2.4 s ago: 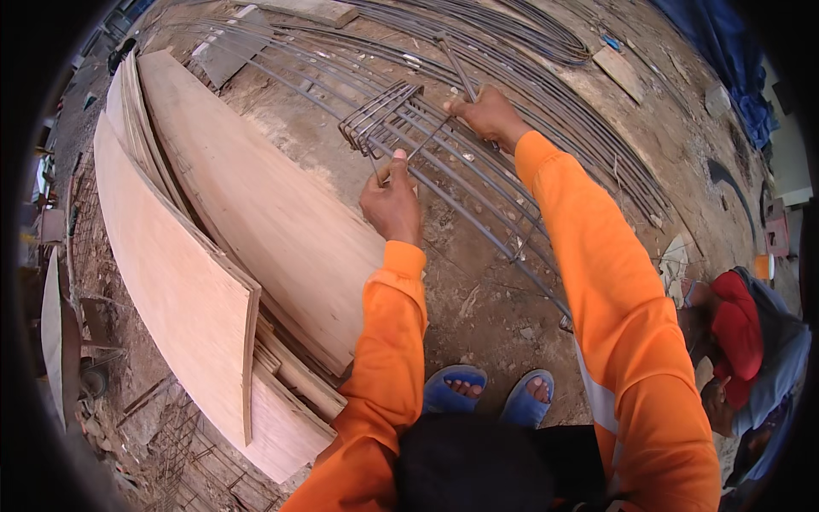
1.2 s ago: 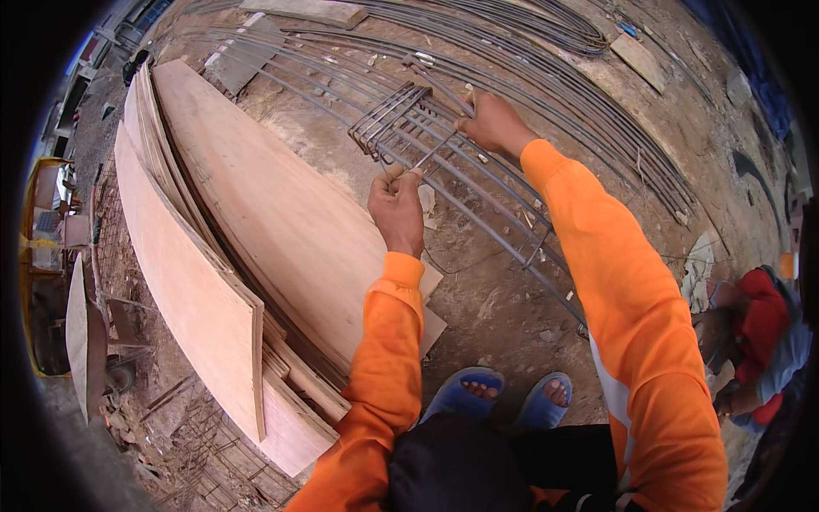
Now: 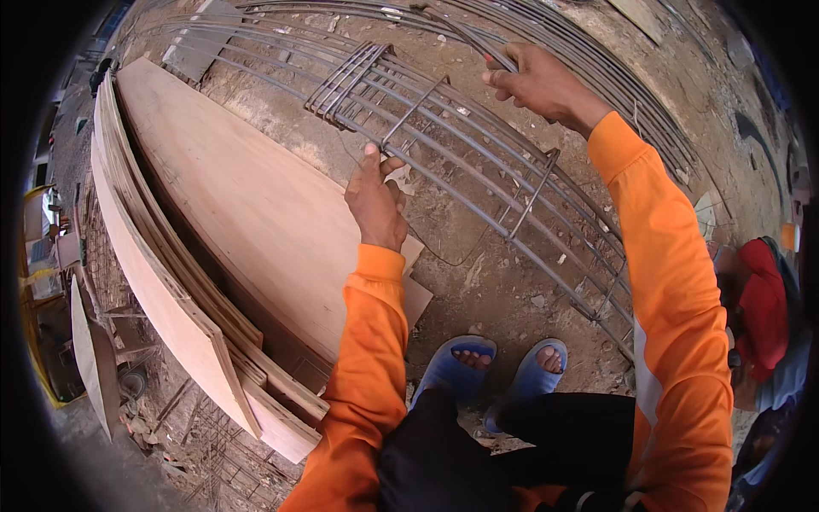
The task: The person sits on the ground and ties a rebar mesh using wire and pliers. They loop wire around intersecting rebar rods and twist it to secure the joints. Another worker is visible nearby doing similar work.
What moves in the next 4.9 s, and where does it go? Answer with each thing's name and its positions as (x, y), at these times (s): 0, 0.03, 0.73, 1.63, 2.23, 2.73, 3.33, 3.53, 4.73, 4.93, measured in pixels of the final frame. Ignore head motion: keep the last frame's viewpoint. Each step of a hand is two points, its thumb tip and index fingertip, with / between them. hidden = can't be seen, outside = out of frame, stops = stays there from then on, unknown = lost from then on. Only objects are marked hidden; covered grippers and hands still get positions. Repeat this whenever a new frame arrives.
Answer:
steel pliers with orange band: (471, 38) (487, 39) (615, 446) hidden hidden outside outside outside (400, 82) (393, 73)
thin tie wire: (348, 148) (351, 150) outside hidden hidden hidden hidden hidden hidden hidden
left hand: (369, 147)/(387, 155) (371, 148)/(387, 156) (421, 457)/(546, 449) unknown
right hand: (478, 81)/(488, 73) (492, 83)/(501, 76) outside/(594, 496) unknown

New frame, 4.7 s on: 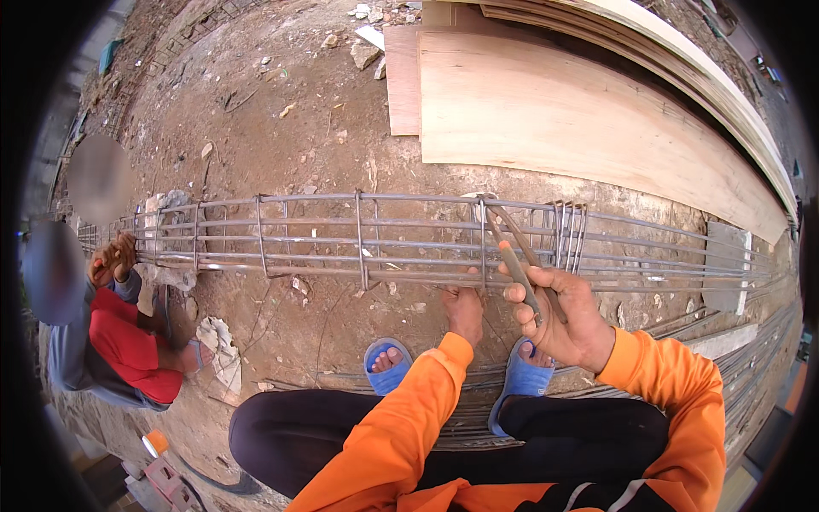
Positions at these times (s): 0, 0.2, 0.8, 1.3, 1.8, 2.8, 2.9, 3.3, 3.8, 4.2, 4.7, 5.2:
steel pliers with orange band: (517, 256) (529, 264) (558, 292) (542, 313) (564, 310) stops
thin tie wire: hidden hidden hidden (463, 358) (512, 329) (598, 268) (600, 274) (598, 294) (634, 264) (598, 220) (577, 203) (584, 211)
rectangular steel stirrup: (558, 236) (558, 236) (558, 236) (558, 236) (593, 249) (637, 255) (612, 249) (596, 244) (575, 250) (584, 259) stops
left hand: (472, 267)/(477, 275) (463, 273)/(471, 274) (436, 272)/(450, 279) (454, 270)/(455, 289) (601, 286)/(592, 273) (606, 278)/(591, 286) (606, 278)/(594, 278) (600, 261)/(602, 255) (578, 225)/(566, 198) (585, 227)/(569, 203) (575, 192)/(562, 196) (590, 197)/(580, 199)
right hand: (534, 264)/(508, 264) (550, 274)/(516, 271) (592, 354)/(570, 315) (560, 327)/(555, 295) (586, 238)/(588, 200) (634, 250)/(643, 251) (608, 248)/(618, 249) (599, 286)/(599, 254) (634, 288)/(630, 271) (606, 247)/(604, 233) (586, 237)/(588, 232) (583, 232)/(587, 241)

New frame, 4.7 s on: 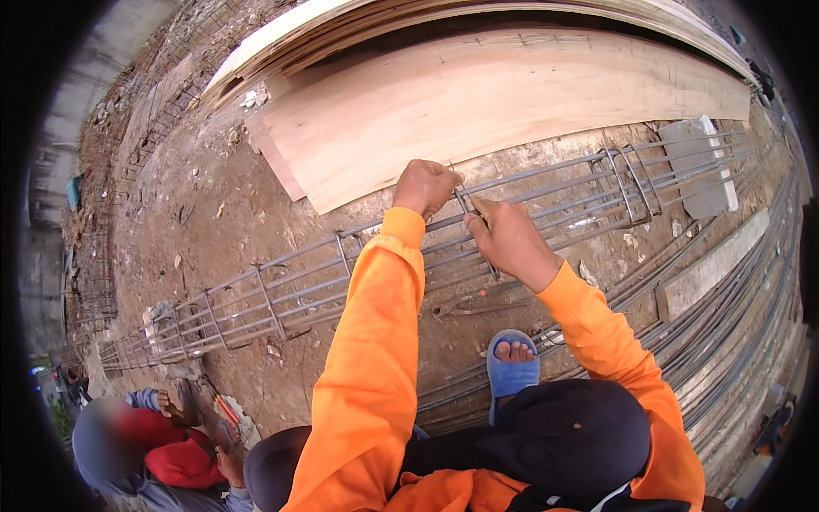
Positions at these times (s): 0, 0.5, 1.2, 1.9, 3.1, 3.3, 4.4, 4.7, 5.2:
steel pliers with orange band: (479, 301) (479, 301) (479, 301) (479, 301) (479, 301) (479, 301) (535, 332) (547, 339) (534, 179)
thin tie wire: (458, 187) (463, 193) (466, 194) (471, 223) (472, 185) (454, 174) (489, 190) (483, 200) (496, 187)
left hand: (459, 176)/(451, 186) (457, 176)/(454, 183) (450, 215)/(433, 212) (448, 183)/(446, 188) (474, 192)/(462, 180) (468, 192)/(444, 171) (495, 206)/(504, 198) (500, 213)/(491, 198) (520, 209)/(509, 188)
right hand: (472, 217)/(478, 210) (472, 213)/(483, 220) (490, 207)/(480, 189) (477, 208)/(454, 182) (464, 164)/(473, 161) (458, 160)/(467, 152) (507, 311)/(504, 292) (550, 344)/(540, 344) (581, 191)/(572, 172)

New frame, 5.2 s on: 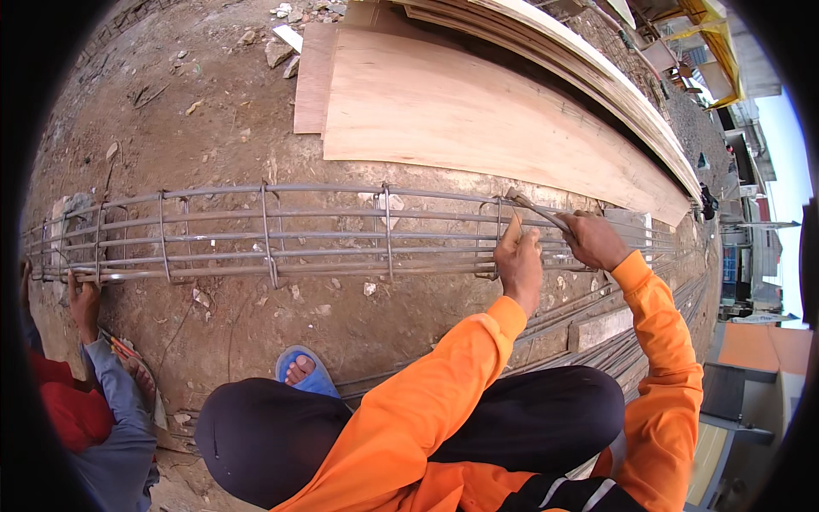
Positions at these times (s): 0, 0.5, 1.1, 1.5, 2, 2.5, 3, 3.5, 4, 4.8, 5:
steel pliers with orange band: (544, 214) (548, 221) (545, 222) (539, 223) (553, 241) (569, 242) (529, 224) (513, 237) stops
thin tie wire: (513, 207) (519, 217) (513, 207) (508, 209) (537, 221) (569, 276) (600, 211) (596, 231) (597, 217) (597, 232) (604, 235)
rectangular steel stirrup: (595, 240) (595, 240) (595, 240) (595, 240) (595, 240) (595, 240) (595, 240) (590, 230) (568, 227) (555, 220) (556, 221)
rectangular steel stirrup: (610, 243) (610, 243) (610, 243) (610, 243) (610, 243) (610, 243) (606, 233) (594, 235) (602, 235) (603, 238) (612, 237)
left hand: (532, 231)/(518, 212) (541, 233)/(525, 220) (542, 223)/(521, 209) (537, 226)/(513, 209) (542, 228)/(538, 218) (571, 237)/(568, 232) (527, 231)/(517, 200) (578, 248)/(577, 234) (552, 242)/(552, 227) (553, 241)/(549, 227) (562, 248)/(558, 237)
right hand: (568, 235)/(563, 219) (576, 242)/(576, 228) (561, 245)/(570, 250) (550, 251)/(566, 247) (558, 259)/(550, 263) (571, 270)/(565, 248) (596, 234)/(596, 221) (584, 244)/(591, 233) (589, 242)/(592, 238) (596, 241)/(603, 239) (604, 241)/(608, 244)

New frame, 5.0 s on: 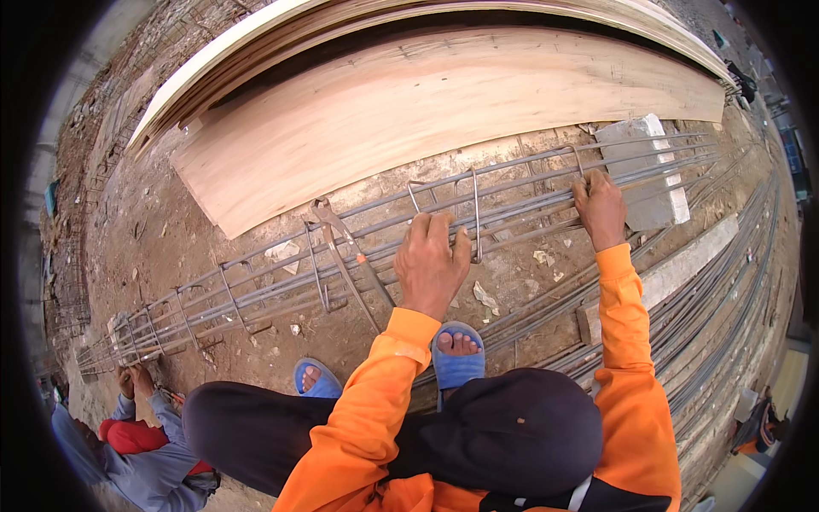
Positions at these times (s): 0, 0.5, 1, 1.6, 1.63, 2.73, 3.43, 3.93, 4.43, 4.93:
steel pliers with orange band: (349, 256) (349, 256) (334, 229) (308, 261) (303, 262) (265, 284) stops
thin tie wire: (576, 174) (519, 203) (519, 184) (474, 200) (478, 200) (486, 184) (448, 192) (425, 167) (428, 189) (424, 191)
rectangular steel stirrup: (416, 205) (421, 213) (431, 232) (431, 232) (431, 232) (441, 225) (443, 225) (434, 228) stops
rectangular steel stirrup: (582, 174) (638, 169) stops
left hand: (460, 232)/(448, 220) (431, 226)/(416, 218) (397, 228)/(372, 215) (328, 230)/(303, 208) (309, 232)/(285, 213) (442, 205)/(425, 184) (437, 177)/(427, 185) (430, 157)/(430, 173) (423, 193)/(418, 186) (415, 204)/(402, 202)
right hand: (578, 183)/(590, 184) (518, 214)/(528, 205) (500, 224)/(498, 206) (482, 246)/(470, 223) (484, 241)/(473, 216) (503, 207)/(499, 194) (462, 207)/(458, 193) (436, 211)/(449, 207) (435, 202)/(445, 206) (433, 202)/(442, 189)

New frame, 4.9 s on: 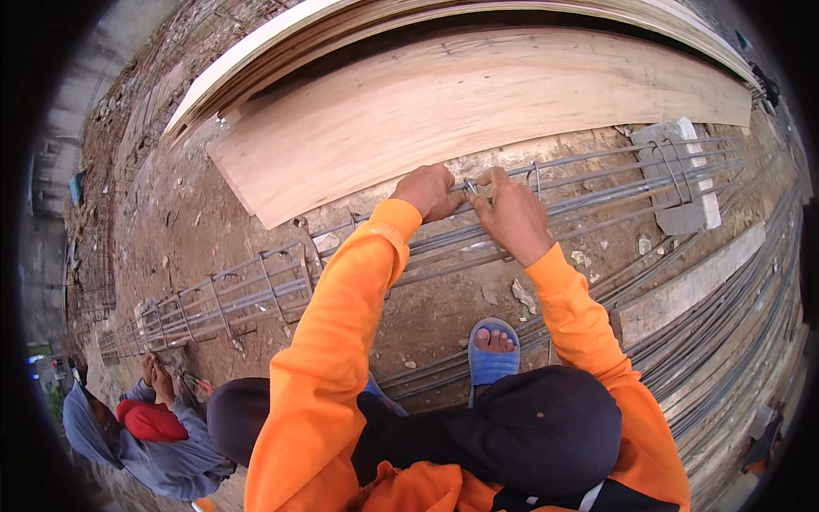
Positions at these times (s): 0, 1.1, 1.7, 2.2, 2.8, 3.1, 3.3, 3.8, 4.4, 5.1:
steel pliers with orange band: (308, 256) (308, 256) (308, 256) (308, 256) (308, 256) (308, 256) (298, 253) (387, 204) (547, 164) (539, 175)
thin tie wire: (468, 187) (470, 196) (476, 182) (466, 178) (501, 178) (489, 180) (464, 186) (484, 184) (500, 182) (500, 180)
left hand: (459, 199)/(446, 198) (459, 176)/(456, 181) (472, 184)/(463, 179) (475, 187)/(458, 172) (478, 177)/(456, 165) (429, 181)/(399, 172) (334, 232)/(302, 233) (405, 152)/(402, 143) (506, 196)/(503, 182) (514, 198)/(504, 182)
right hand: (478, 198)/(487, 186) (479, 206)/(477, 198) (494, 188)/(493, 183) (467, 169)/(469, 162) (504, 169)/(513, 165) (515, 180)/(516, 170) (492, 193)/(478, 165) (438, 270)/(440, 227) (597, 180)/(592, 164) (574, 176)/(592, 161)

